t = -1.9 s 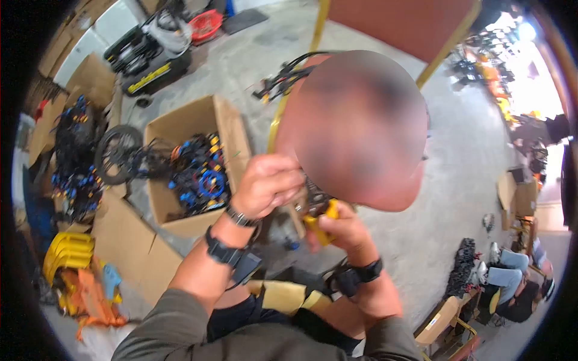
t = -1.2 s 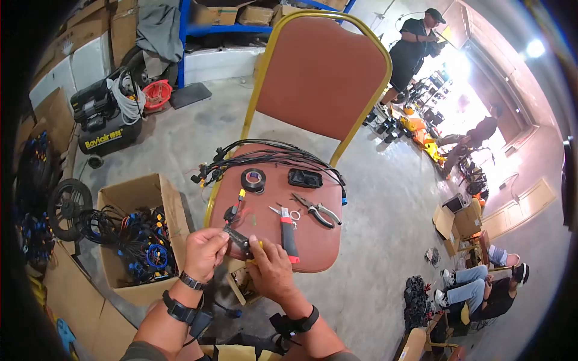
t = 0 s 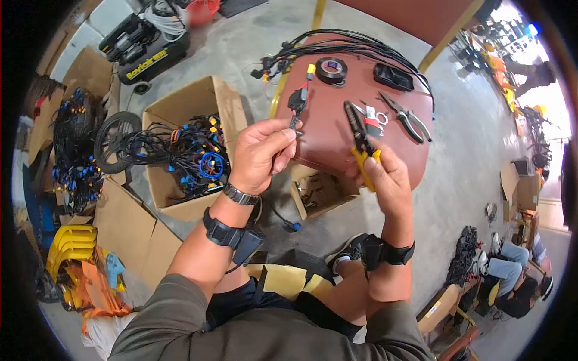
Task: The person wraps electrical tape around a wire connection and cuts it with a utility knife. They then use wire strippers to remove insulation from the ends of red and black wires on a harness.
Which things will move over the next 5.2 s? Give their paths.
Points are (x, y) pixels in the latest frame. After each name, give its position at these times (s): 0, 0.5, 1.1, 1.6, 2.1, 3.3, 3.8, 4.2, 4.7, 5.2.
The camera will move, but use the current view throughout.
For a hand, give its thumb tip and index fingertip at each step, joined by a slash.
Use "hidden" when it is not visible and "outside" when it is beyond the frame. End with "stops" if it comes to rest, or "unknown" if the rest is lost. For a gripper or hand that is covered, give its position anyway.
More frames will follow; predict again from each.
yellow-handled wire strippers: (363, 146) (399, 139) (400, 142) (400, 142) (400, 142) (400, 142) (400, 142) (400, 142) (400, 141) (426, 140)
short wire harness with fuse holder and yellow connector: (294, 117) (323, 130) (352, 141) (357, 145) (356, 145) (348, 166) (336, 211) (334, 212) (323, 145) (310, 118)
left hand: (289, 131)/(300, 126) (314, 146)/(325, 136) (341, 157)/(345, 147) (344, 160)/(346, 157) (346, 162)/(347, 160) (340, 186)/(332, 186) (333, 239)/(312, 231) (326, 242)/(306, 234) (318, 167)/(321, 167) (309, 135)/(314, 135)
right hand: (364, 160)/(356, 144) (398, 148)/(410, 129) (353, 157)/(355, 156) (359, 157)/(361, 157) (360, 158)/(362, 158) (342, 186)/(350, 189) (339, 238)/(351, 237) (337, 240)/(347, 244) (406, 156)/(413, 145) (433, 156)/(429, 138)

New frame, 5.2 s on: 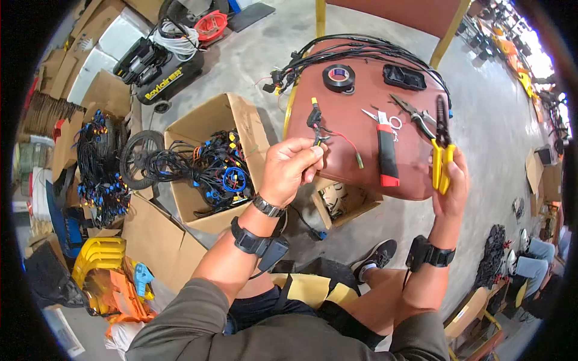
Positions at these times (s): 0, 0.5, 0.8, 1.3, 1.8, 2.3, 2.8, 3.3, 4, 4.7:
yellow-handled wire strippers: (443, 142) (353, 160) (344, 164) (341, 161) (351, 169) (362, 174) (361, 165) (359, 159) (335, 161) (362, 158)
short wire harness with fuse holder and yellow connector: (317, 132) (303, 127) (297, 128) (298, 129) (308, 138) (316, 144) (311, 139) (315, 140) (280, 146) (300, 145)
left hand: (318, 149)/(323, 149) (303, 144)/(312, 143) (299, 146)/(307, 146) (300, 147)/(306, 150) (313, 155)/(315, 151) (316, 160)/(318, 160) (313, 158)/(316, 155) (313, 157)/(323, 144) (289, 146)/(274, 136) (289, 149)/(282, 121)
right hand: (448, 159)/(444, 140) (354, 183)/(352, 151) (350, 178)/(344, 146) (353, 176)/(344, 149) (357, 177)/(352, 155) (362, 185)/(360, 163) (366, 177)/(360, 149) (356, 179)/(355, 155) (320, 195)/(325, 165) (354, 183)/(353, 166)

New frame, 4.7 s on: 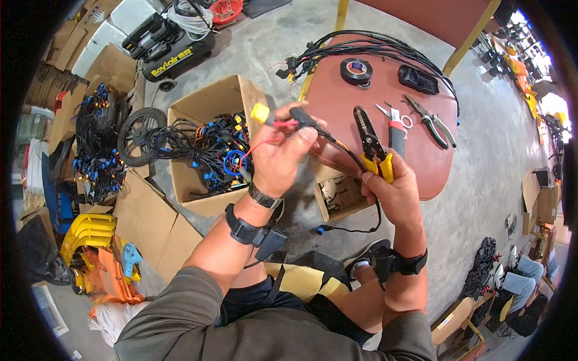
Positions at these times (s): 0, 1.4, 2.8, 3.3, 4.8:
yellow-handled wire strippers: (374, 151) (351, 157) (354, 166) (351, 167) (348, 163)
short wire harness with fuse holder and yellow connector: (318, 129) (301, 125) (311, 130) (303, 126) (306, 128)
left hand: (309, 130)/(303, 103) (299, 115)/(304, 108) (315, 122)/(312, 110) (305, 117)/(305, 108) (310, 121)/(308, 108)
right hand: (366, 174)/(366, 157) (370, 168)/(359, 143) (373, 179)/(363, 153) (366, 178)/(357, 149) (369, 174)/(358, 152)

